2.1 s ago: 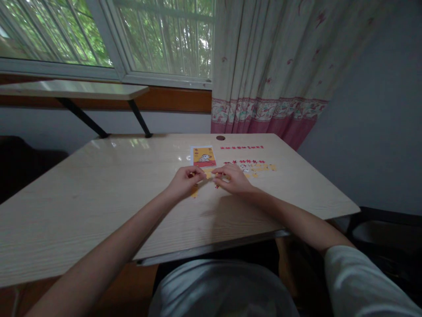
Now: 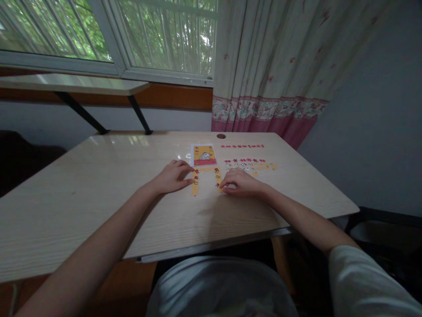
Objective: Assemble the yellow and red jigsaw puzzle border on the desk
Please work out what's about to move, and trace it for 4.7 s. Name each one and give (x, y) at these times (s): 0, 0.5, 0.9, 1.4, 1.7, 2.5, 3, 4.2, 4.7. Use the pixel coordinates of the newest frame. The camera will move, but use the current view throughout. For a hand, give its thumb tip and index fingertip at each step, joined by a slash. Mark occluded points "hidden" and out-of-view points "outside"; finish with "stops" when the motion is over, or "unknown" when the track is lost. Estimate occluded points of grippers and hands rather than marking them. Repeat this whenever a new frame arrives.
right hand: (223, 189)/(220, 189) (220, 184)/(216, 176) (219, 184)/(216, 176) (218, 181)/(216, 173) (218, 180)/(215, 173) (218, 183)/(216, 176) (219, 183)/(216, 176) (264, 151)/(263, 147) (264, 151)/(264, 147)

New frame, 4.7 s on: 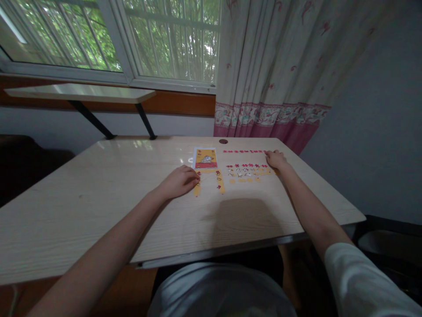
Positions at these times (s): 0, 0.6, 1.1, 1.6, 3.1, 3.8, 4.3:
red puzzle piece: (266, 152) (266, 155) (265, 155) (265, 157) (219, 178) (223, 190) (222, 195)
left hand: (198, 181)/(200, 181) (198, 181)/(201, 181) (198, 181)/(200, 181) (198, 180)/(201, 181) (215, 181)/(215, 178) (211, 187)/(214, 185) (214, 200)/(219, 199)
right hand: (266, 156)/(266, 152) (268, 155)/(270, 157) (270, 158)/(264, 155) (265, 158)/(266, 159) (222, 181)/(221, 176) (225, 192)/(226, 189) (226, 197)/(226, 193)

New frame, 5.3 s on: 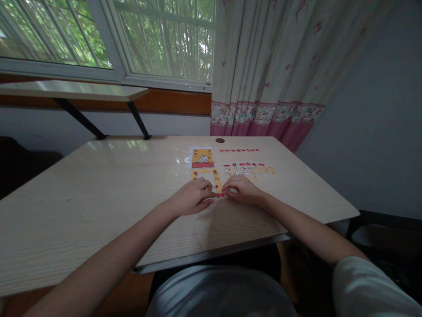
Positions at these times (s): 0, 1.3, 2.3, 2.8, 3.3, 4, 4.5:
red puzzle piece: (248, 151) (248, 151) (249, 156) (240, 156) (210, 181) stops
left hand: (213, 201)/(216, 198) (196, 180)/(199, 180) (193, 178)/(195, 178) (195, 178)/(198, 179) (207, 183)/(207, 186) (203, 180)/(201, 183) (203, 181)/(202, 184)
right hand: (225, 192)/(223, 193) (244, 160)/(242, 157) (250, 157)/(251, 158) (242, 158)/(240, 156) (208, 181)/(212, 177) (211, 178)/(210, 178) (210, 181)/(210, 181)

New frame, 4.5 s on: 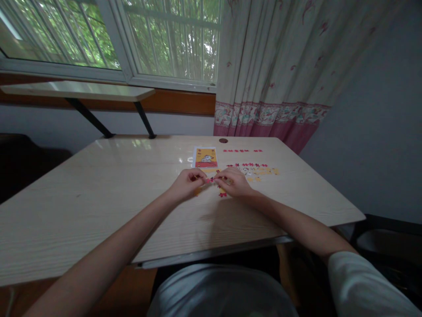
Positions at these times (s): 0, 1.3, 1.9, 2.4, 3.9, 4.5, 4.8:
red puzzle piece: (212, 180) (208, 180) (198, 197) stops
left hand: (207, 181)/(205, 183) (195, 179)/(196, 173) (195, 190)/(197, 174) (195, 196)/(197, 174) (198, 194)/(196, 172) stops
right hand: (214, 180)/(214, 180) (213, 181)/(213, 182) (203, 198)/(204, 198) (202, 198)/(203, 198) (222, 188)/(219, 176) stops

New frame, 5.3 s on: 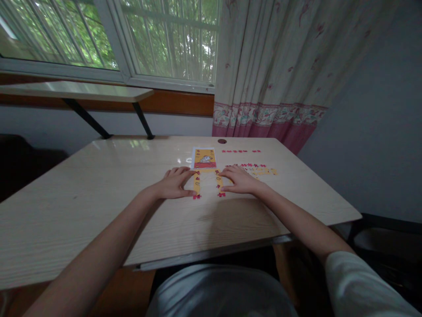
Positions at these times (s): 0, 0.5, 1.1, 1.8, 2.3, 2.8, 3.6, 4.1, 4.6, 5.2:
red puzzle piece: (235, 151) (235, 151) (235, 152) (235, 157) (212, 177) (195, 206) stops
left hand: (197, 194)/(195, 173) (197, 194)/(196, 173) (196, 194)/(195, 173) (197, 194)/(195, 173) (196, 194)/(195, 173) (197, 194)/(196, 172) (198, 204)/(199, 174) stops
right hand: (220, 191)/(218, 176) (221, 184)/(219, 173) (236, 156)/(235, 153) (235, 158)/(236, 157) (212, 179)/(213, 176) (197, 208)/(197, 204) (222, 182)/(225, 179) stops

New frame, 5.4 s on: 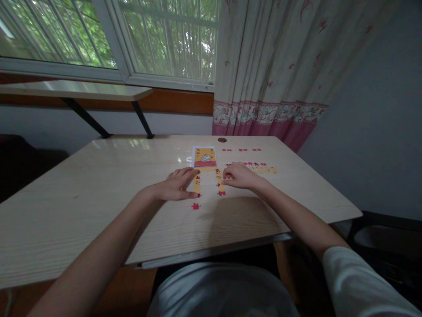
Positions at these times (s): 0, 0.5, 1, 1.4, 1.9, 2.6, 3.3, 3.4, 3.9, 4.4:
red puzzle piece: (255, 150) (255, 150) (255, 150) (255, 150) (254, 150) (253, 151) (245, 156) (244, 157) (243, 159) (240, 155)
left hand: (197, 195)/(200, 172) (193, 187)/(196, 171) stops
right hand: (221, 182)/(225, 180) (224, 175)/(226, 173) (240, 155)/(238, 152) (236, 155)/(230, 150) (246, 153)/(243, 147) (255, 154)/(252, 150) (248, 156)/(247, 157) (246, 157)/(246, 157) (242, 160)/(246, 161) (242, 159)/(240, 157)

